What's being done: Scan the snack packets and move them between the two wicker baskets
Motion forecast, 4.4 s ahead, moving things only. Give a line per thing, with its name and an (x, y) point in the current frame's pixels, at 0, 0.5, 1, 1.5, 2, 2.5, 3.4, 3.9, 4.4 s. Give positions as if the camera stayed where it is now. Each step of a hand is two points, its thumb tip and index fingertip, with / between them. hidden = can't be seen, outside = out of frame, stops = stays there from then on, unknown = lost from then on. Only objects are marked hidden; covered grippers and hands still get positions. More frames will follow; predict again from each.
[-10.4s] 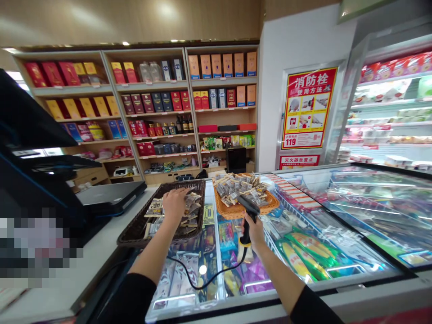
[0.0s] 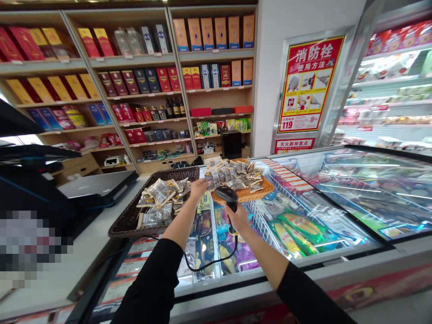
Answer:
black and yellow barcode scanner: (229, 201) (232, 201) (239, 197) (257, 190) (257, 188) (236, 195) (238, 196) (242, 197) (260, 192)
clear snack packet: (211, 182) (212, 180) (168, 183) hidden hidden hidden hidden hidden hidden
clear snack packet: hidden hidden hidden hidden (231, 183) (218, 181) (218, 180) (164, 193) hidden
left hand: (213, 182)/(212, 180) (213, 182)/(212, 180) (182, 184)/(183, 182) (228, 182)/(229, 178) (234, 186)/(227, 187) (221, 187)/(218, 186) (222, 185)/(219, 185) (167, 195)/(172, 191) (214, 182)/(217, 180)
right hand: (224, 205)/(226, 211) (227, 205)/(230, 213) (233, 200)/(235, 207) (252, 191)/(254, 197) (251, 189)/(253, 196) (232, 199)/(233, 203) (233, 200)/(235, 206) (237, 199)/(239, 206) (253, 191)/(254, 197)

